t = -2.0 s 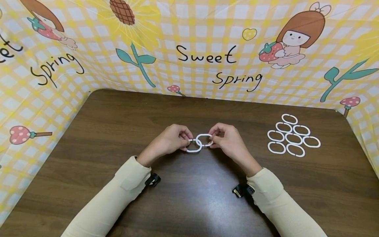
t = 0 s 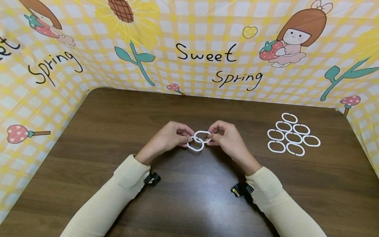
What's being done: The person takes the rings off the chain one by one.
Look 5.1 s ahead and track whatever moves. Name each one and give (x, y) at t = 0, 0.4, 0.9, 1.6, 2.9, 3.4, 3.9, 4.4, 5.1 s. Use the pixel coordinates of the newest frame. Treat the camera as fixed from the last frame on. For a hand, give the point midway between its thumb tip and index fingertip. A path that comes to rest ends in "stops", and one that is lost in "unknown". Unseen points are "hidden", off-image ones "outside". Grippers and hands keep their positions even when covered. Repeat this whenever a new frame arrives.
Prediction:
white plastic oval ring: (195, 144) (197, 145) (197, 147) (197, 146) (197, 145) (198, 145) (198, 145) (199, 145) (207, 145)
white plastic oval ring: (203, 137) (201, 136) (201, 135) (202, 133) (252, 136) (279, 139) (302, 146) (314, 152) (315, 153)
left hand: (188, 138) (188, 139) (189, 139) (189, 139) (189, 138) (189, 138) (189, 139) (190, 139) (198, 139)
right hand: (201, 134) (200, 134) (200, 134) (202, 133) (250, 132) (277, 136) (299, 142) (310, 147) (312, 149)

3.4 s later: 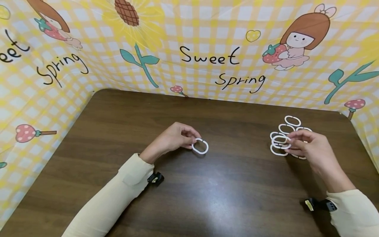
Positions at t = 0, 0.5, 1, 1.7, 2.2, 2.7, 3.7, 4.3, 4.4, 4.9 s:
white plastic oval ring: (200, 146) (201, 147) (202, 146) (209, 147) (223, 147) (237, 144) (261, 138) (263, 139) (263, 139) hidden
white plastic oval ring: (281, 142) (305, 149) (317, 155) stops
left hand: (192, 139) (192, 140) (193, 140) (200, 140) (213, 141) (226, 139) (248, 134) stops
right hand: (280, 138) (302, 144) (313, 150) (315, 151) (314, 153) (313, 145) (297, 142) stops

